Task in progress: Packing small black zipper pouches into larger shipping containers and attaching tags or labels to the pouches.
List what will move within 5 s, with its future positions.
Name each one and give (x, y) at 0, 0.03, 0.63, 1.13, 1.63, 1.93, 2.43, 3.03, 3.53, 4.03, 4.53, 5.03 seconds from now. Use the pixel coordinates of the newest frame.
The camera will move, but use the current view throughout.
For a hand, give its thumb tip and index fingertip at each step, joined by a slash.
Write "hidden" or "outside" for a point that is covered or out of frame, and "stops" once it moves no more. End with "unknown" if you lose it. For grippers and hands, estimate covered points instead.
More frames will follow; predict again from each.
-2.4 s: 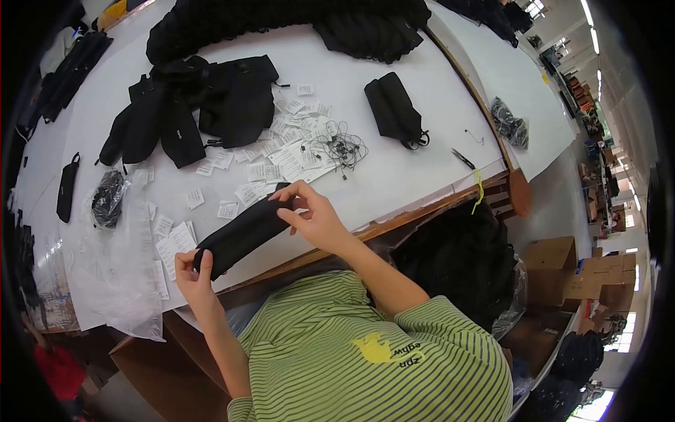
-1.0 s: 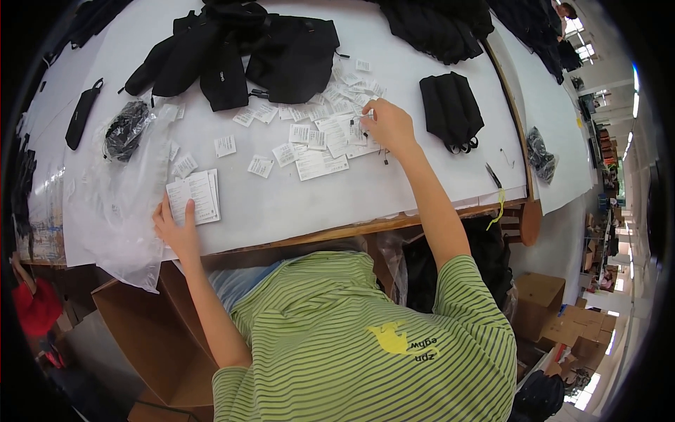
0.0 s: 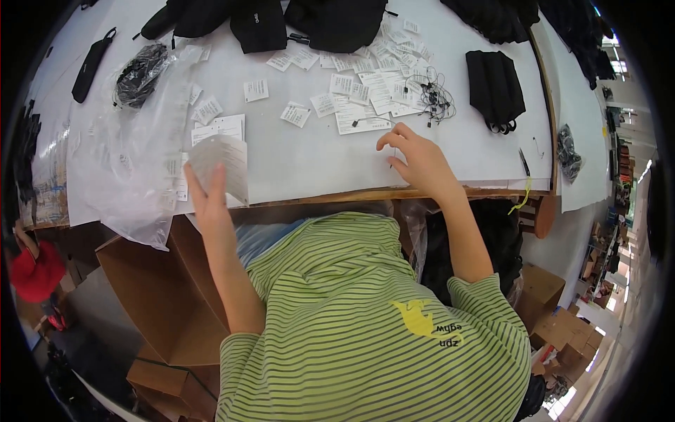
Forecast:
black zipper pouch: hidden hidden hidden hidden hidden hidden outside (306, 105) (298, 121) (294, 129) (294, 129) (313, 142)
black and white hang tag: (219, 167) (226, 167) (322, 182) (322, 200) (323, 225) (335, 178) (375, 172) (333, 142) (306, 193) (330, 169) (324, 176) (350, 181)
black tag string: (394, 150) (394, 152) (347, 182) (348, 173) (333, 202) (337, 156) (385, 160) (319, 156) (300, 174) (328, 175) (321, 185) hidden
left hand: (215, 166)/(195, 158) (227, 164)/(205, 155) (332, 188)/(318, 163) (325, 197)/(330, 176) (326, 202)/(326, 199) (329, 149)/(326, 150) (317, 3)/outside (309, 162)/(309, 151) (279, 174)/(277, 170) (317, 189)/(316, 185) (318, 191)/(312, 191) (306, 128)/(323, 116)
right hand: (394, 157)/(393, 145) (394, 159)/(392, 148) (350, 192)/(354, 185) (351, 184)/(354, 177) (339, 208)/(341, 201) (346, 168)/(346, 170) (387, 164)/(387, 163) (329, 161)/(326, 152) (317, 181)/(316, 173) (348, 158)/(350, 158) (323, 177)/(333, 179) (348, 192)/(358, 193)

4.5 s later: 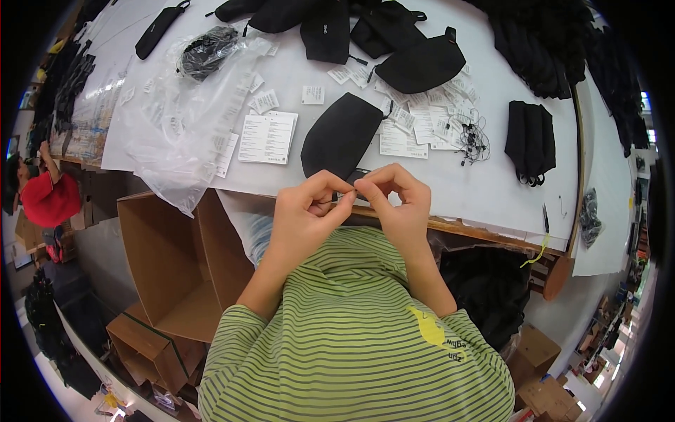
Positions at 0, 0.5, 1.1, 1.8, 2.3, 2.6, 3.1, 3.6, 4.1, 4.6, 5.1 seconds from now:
black zipper pouch: (341, 135) (354, 151) (336, 146) (337, 141) (342, 129) (349, 187) (361, 217) (360, 212) (372, 212) (368, 222) (371, 213)
black and white hang tag: (359, 181) (380, 191) (376, 203) (390, 215) (462, 204) (493, 182) (463, 148) (470, 148) (380, 197) hidden hidden
black tag string: (353, 190) hidden hidden (380, 190) (420, 180) (442, 181) (434, 189) (442, 183) hidden hidden hidden
small white barcode label: (346, 126) (346, 126) (346, 126) (346, 126) (346, 126) (346, 126) (346, 126) (346, 126) (346, 126) (346, 126) (357, 137)
left hand: (349, 195)/(344, 194) (350, 138)/(368, 131) (315, 149)/(327, 143) (317, 151)/(324, 141) (319, 133)/(324, 124) (331, 187)/(327, 172) (348, 221)/(342, 207) (347, 221)/(340, 209) (369, 225)/(368, 214) (372, 201)/(367, 195) (354, 143)/(353, 132)
right hand: (357, 183)/(365, 188) (376, 202)/(385, 206) (381, 227)/(390, 184) (385, 226)/(397, 206) (461, 211)/(459, 204) (498, 179)/(490, 174) (472, 144)/(455, 154) (467, 146)/(463, 172) (387, 212)/(407, 214) (385, 235)/(391, 223) (395, 233)/(401, 223)

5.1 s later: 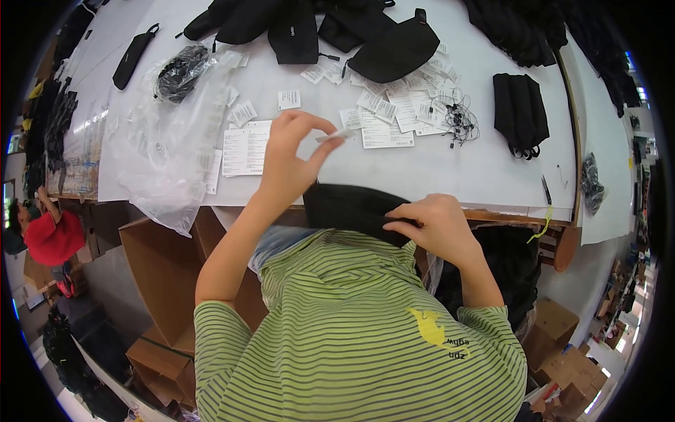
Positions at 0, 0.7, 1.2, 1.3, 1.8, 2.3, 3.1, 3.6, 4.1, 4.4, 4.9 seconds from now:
black zipper pouch: (359, 211) (336, 135) (323, 144) (343, 155) (348, 165) (319, 155) (338, 149) (416, 130) (536, 117) (545, 115) (545, 115)
left hand: (332, 143)/(329, 132) (343, 154)/(339, 137) (317, 144)/(322, 134) (339, 156)/(345, 151) (344, 160)/(350, 153) (306, 140)/(321, 138) (293, 158)/(277, 131) (280, 147)/(284, 136) (244, 152)/(214, 136) (240, 150)/(212, 132) (239, 145)/(212, 126)
right hand: (388, 228)/(393, 217) (371, 186)/(381, 174) (388, 166)/(377, 160) (396, 150)/(381, 139) (379, 165)/(387, 157) (350, 209)/(358, 204) (381, 176)/(382, 156) (458, 137)/(460, 123) (544, 130)/(543, 139) (494, 110)/(497, 107) (471, 148)/(476, 147)

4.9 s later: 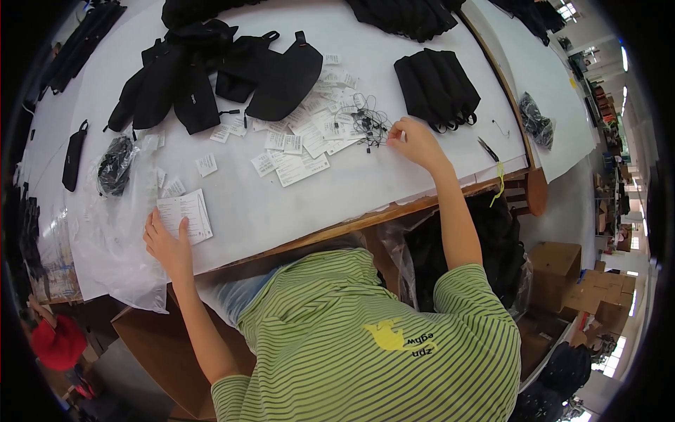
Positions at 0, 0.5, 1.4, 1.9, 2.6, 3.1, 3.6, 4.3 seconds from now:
black and white hang tag: (184, 218) (186, 217) (226, 225) (246, 234) (242, 244) (252, 258) (259, 262) (297, 223)
black tag string: (384, 137) (389, 128) (345, 133) (260, 215) (261, 225) (258, 235) (251, 227) (318, 198)
left hand: (182, 219)/(154, 208) (173, 216)/(158, 210) (245, 225)/(223, 204) (257, 228)/(251, 223) (255, 238)/(246, 228) (239, 244)/(249, 241) (242, 228)/(243, 227) (216, 88)/(209, 84)
right hand: (393, 143)/(398, 140) (398, 131)/(402, 130) (349, 126)/(350, 115) (267, 220)/(250, 200) (264, 226)/(259, 215) (266, 232)/(262, 225) (260, 237)/(267, 233) (313, 218)/(317, 221)

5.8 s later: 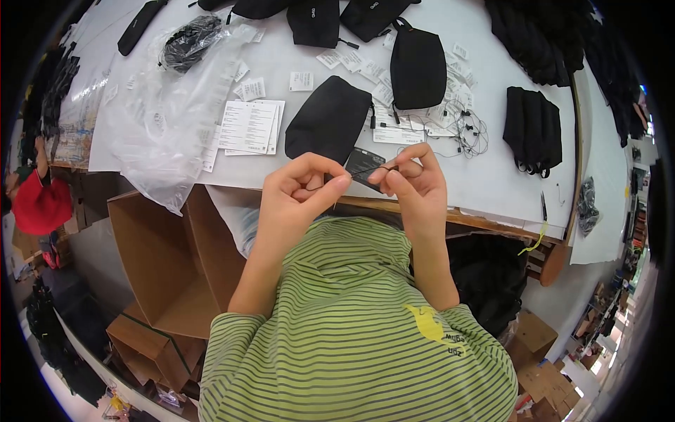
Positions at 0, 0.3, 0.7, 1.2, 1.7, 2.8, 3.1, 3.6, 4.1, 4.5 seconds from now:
black zipper pouch: (328, 121) (328, 121) (328, 121) (328, 121) (328, 121) (324, 146) (324, 135) (317, 130) (359, 233) (356, 234)
black and white hang tag: (364, 168) (362, 177) (357, 186) (370, 171) (381, 157) (376, 190) (380, 182) (472, 155) (434, 156) (422, 170)
black tag string: (367, 170) (365, 176) (361, 174) (357, 176) (382, 140) hidden hidden (425, 155) (415, 194) (415, 206)
left hand: (341, 178)/(338, 176) (354, 188)/(350, 182) (351, 181)/(347, 177) (350, 180)/(347, 179) (367, 128)/(379, 123) (303, 151)/(310, 145) (308, 151)/(311, 143) (304, 151)/(300, 140) (343, 246)/(345, 232) (343, 248)/(343, 235)
right hand: (391, 172)/(397, 167) (382, 169)/(383, 174) (378, 161)/(366, 171) (369, 166)/(358, 174) (406, 159)/(400, 171) (373, 215)/(379, 166) (383, 212)/(388, 169) (469, 163)/(465, 155) (445, 145)/(425, 150) (427, 164)/(407, 172)

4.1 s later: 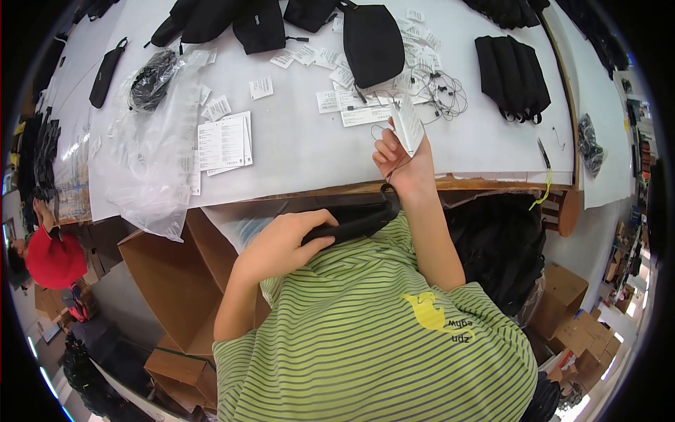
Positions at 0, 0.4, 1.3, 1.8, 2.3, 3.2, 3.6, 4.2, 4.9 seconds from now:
black zipper pouch: (343, 223) (340, 224) (341, 208) (333, 199) (331, 145) (320, 159) (321, 172) (257, 138) (321, 142)
black and white hang tag: (407, 127) (399, 144) (333, 194) hidden hidden hidden hidden hidden hidden
left hand: (331, 239)/(332, 225) (332, 241)/(330, 228) (333, 222)/(332, 208) (258, 91)/(255, 80) (299, 129)/(287, 102) (324, 163)/(323, 153) (325, 168)/(325, 158) (236, 147)/(247, 129) (290, 152)/(276, 144)
right hand: (415, 113)/(395, 123) (402, 137)/(384, 150) (350, 205)/(363, 198) (362, 216)/(366, 203) (362, 172)/(365, 158) (370, 121)/(370, 98) (365, 123)/(367, 118) (354, 160)/(347, 144) (378, 154)/(386, 138)

